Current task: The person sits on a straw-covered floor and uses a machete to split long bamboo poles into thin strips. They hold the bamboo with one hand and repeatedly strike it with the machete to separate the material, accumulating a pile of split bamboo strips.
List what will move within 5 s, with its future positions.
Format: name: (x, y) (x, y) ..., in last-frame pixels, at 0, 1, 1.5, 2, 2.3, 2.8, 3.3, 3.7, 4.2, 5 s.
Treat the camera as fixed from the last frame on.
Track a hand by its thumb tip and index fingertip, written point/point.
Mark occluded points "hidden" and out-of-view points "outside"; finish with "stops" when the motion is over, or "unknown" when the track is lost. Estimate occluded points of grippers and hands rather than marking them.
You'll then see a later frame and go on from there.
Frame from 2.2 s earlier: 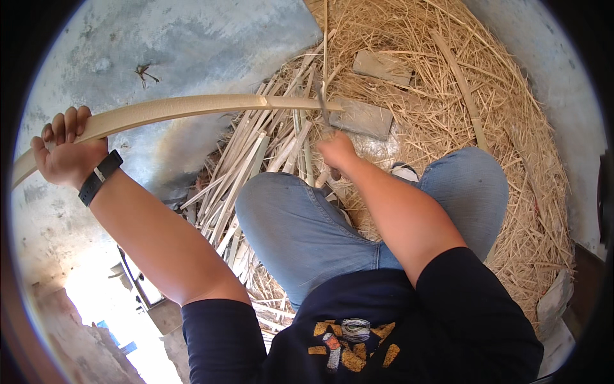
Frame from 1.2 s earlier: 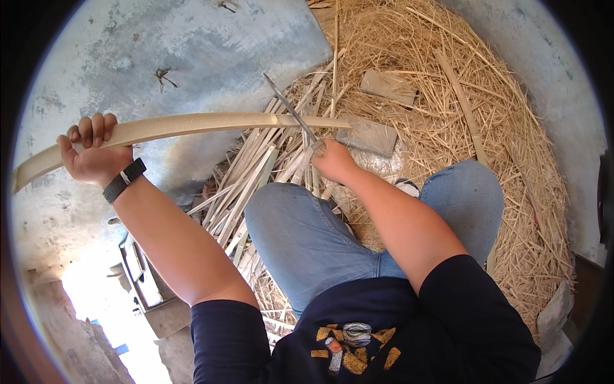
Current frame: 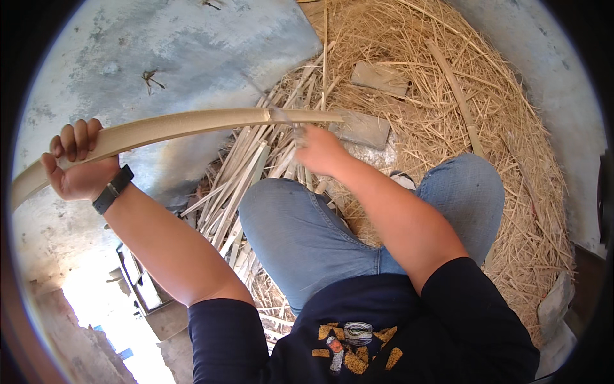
machete with wooden handle: (283, 118) (327, 121) (331, 124) (337, 127) (281, 121) (277, 124) (302, 129) (337, 128) (342, 130) (229, 114)
left hand: (47, 155)/(60, 155) (47, 163)/(59, 161) (51, 164)/(60, 163) (48, 167)/(59, 166) (48, 159)/(57, 159) (53, 159)/(60, 160) (55, 160)/(63, 161) (53, 157)/(61, 157) (51, 154)/(59, 155) (58, 171)/(62, 171)
right hand: (299, 155)/(301, 138) (331, 154)/(336, 142) (328, 157)/(331, 143) (331, 158)/(337, 147) (306, 158)/(311, 141) (296, 156)/(297, 145) (312, 156)/(315, 146) (332, 160)/(338, 150) (328, 156)/(332, 146) (281, 151)/(276, 136)

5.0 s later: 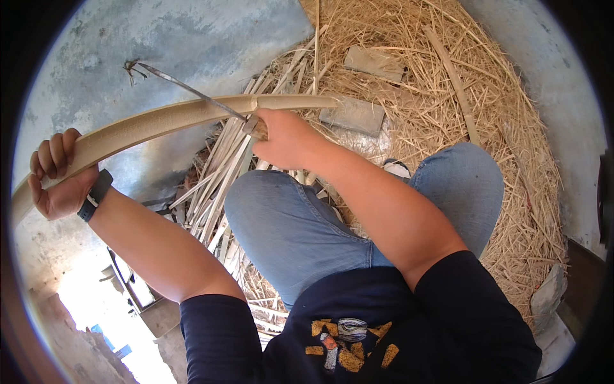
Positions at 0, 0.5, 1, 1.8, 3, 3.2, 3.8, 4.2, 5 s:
long split bamboo slat: (180, 115) (182, 117) (184, 110) (184, 116) (180, 121) (181, 125) (178, 128) (181, 146) (182, 153)
machete with wooden handle: (213, 102) (229, 100) (254, 98) (296, 112) (329, 120) (306, 112) (330, 111) (325, 110) (329, 113)
left hand: (38, 179)/(43, 178) (39, 191)/(43, 187) (33, 183)/(37, 179) (43, 178)/(45, 174) (46, 174)/(49, 176) (46, 177)/(50, 180) (51, 187)/(54, 187) (68, 209)/(72, 209) (75, 217)/(79, 218)
right hand: (269, 140)/(264, 123) (273, 142)/(271, 122) (288, 137)/(288, 118) (304, 140)/(312, 128) (329, 149)/(338, 140) (326, 150)/(333, 140) (338, 143)/(341, 134) stops

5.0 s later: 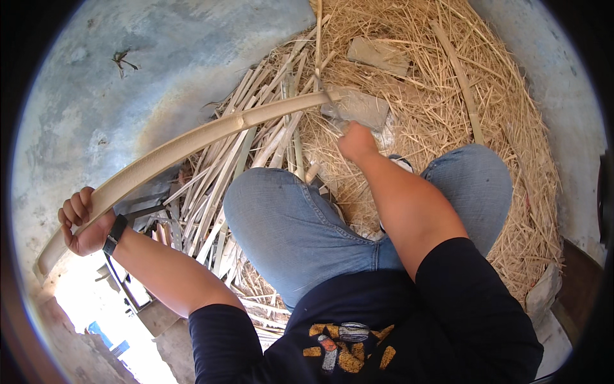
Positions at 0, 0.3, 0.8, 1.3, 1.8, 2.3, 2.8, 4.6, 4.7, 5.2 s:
long split bamboo slat: (177, 149) (175, 147) (167, 178) (151, 194) (101, 214) (127, 98) (160, 139) (149, 65) (160, 67) (165, 65)
machete with wooden handle: (333, 106) (345, 105) (328, 64) (405, 29) (300, 19) (300, 57) (326, 13) (319, 89) (290, 82) (279, 79)
left hand: (65, 225)/(69, 226) (63, 227)/(67, 226) (82, 349)/(83, 345) outside unknown
right hand: (343, 138)/(348, 129) (350, 139)/(356, 130) (336, 111)/(345, 100) (400, 60)/(403, 54) (359, 86)/(350, 61) (355, 104)/(344, 80) (371, 76)/(362, 53) (316, 132)/(319, 117) (306, 136)/(308, 114) (301, 140)/(303, 120)

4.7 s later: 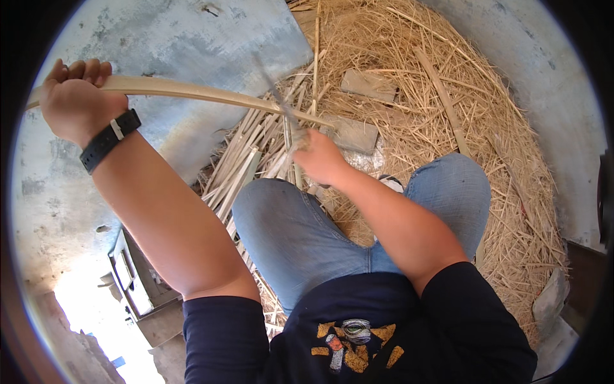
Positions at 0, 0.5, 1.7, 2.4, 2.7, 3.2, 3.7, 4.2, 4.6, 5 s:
long split bamboo slat: (190, 91) (192, 91) (189, 109) (195, 108) (194, 121) (193, 121) (191, 117) (184, 108) (153, 96) (119, 95)
machete with wooden handle: (286, 110) (277, 108) (296, 141) (319, 146) (272, 138) (261, 125) (248, 116) (239, 113) (257, 102) (286, 109)
left hand: (62, 71)/(67, 76) (63, 74)/(70, 70) (70, 111)/(72, 107) (75, 106)/(71, 99) (71, 128)/(68, 121) (69, 127)/(72, 135) (67, 124)/(71, 132) (66, 98)/(69, 109) (66, 79)/(71, 90) (68, 81)/(75, 88)
right hand: (299, 155)/(301, 138) (296, 158)/(297, 142) (300, 162)/(306, 153) (316, 160)/(324, 153) (288, 161)/(292, 149) (279, 159)/(283, 147) (278, 158)/(281, 148) (274, 158)/(276, 140) (279, 151)/(285, 141) (294, 150)/(300, 137)

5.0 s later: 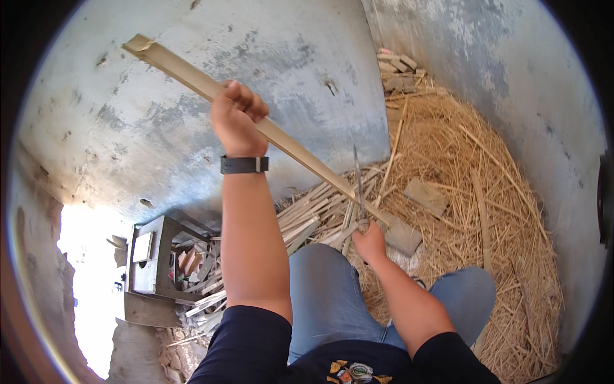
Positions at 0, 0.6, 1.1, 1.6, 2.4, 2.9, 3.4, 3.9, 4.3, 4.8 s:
long split bamboo slat: (270, 131) (262, 120) (324, 100) (461, 120) (406, 197) (370, 206) (342, 211) (329, 212) (269, 189) (315, 172)
machete with wooden handle: (361, 197) (351, 175) (423, 138) (547, 166) (508, 147) (452, 137) (457, 140) (460, 146) (460, 171) (437, 179)
left hand: (233, 84)/(234, 95) (244, 84)/(243, 92) (328, 44)/(319, 53) (467, 145)/(458, 140) (397, 216)/(390, 214) (370, 214)/(370, 202) (265, 248)/(283, 259) (240, 229)/(256, 222) (191, 176)/(212, 160) (290, 146)/(302, 145)
right hand: (356, 232)/(362, 223) (354, 224)/(361, 213) (408, 189)/(413, 190) (514, 175)/(517, 178) (477, 182)/(485, 180) (433, 181)/(442, 179) (430, 168)/(441, 172) (435, 172)/(446, 176) (443, 178)/(446, 184) (423, 197)/(428, 201)

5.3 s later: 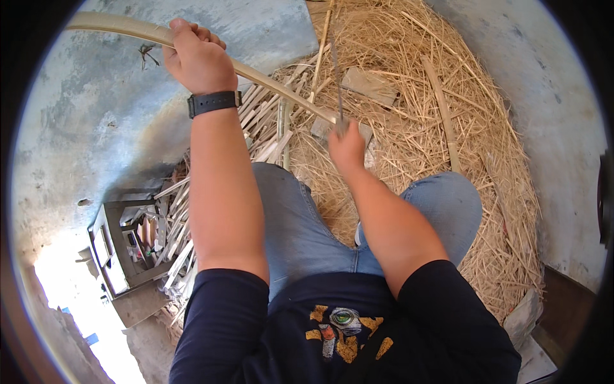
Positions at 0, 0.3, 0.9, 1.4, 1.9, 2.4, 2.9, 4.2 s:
long split bamboo slat: (225, 63) (231, 59) (231, 67) (234, 60) (213, 73) (209, 81) (215, 83) (206, 88)
machete with wooden handle: (340, 96) (343, 138) (345, 102) (330, 137) (338, 140) (332, 111) (282, 92) (310, 120)
left hand: (176, 22)/(192, 33) (184, 18)/(202, 28) (177, 20)/(195, 26) (179, 10)/(194, 21) (155, 44)/(162, 51) (156, 55)/(160, 66) (157, 54)/(158, 61) (148, 66)/(157, 74)
right hand: (333, 133)/(344, 128) (339, 161)/(347, 157) (335, 136)/(344, 131) (331, 164)/(340, 159) (337, 165)/(345, 156) (329, 150)/(338, 141) (299, 144)/(307, 130) (313, 152)/(318, 143)

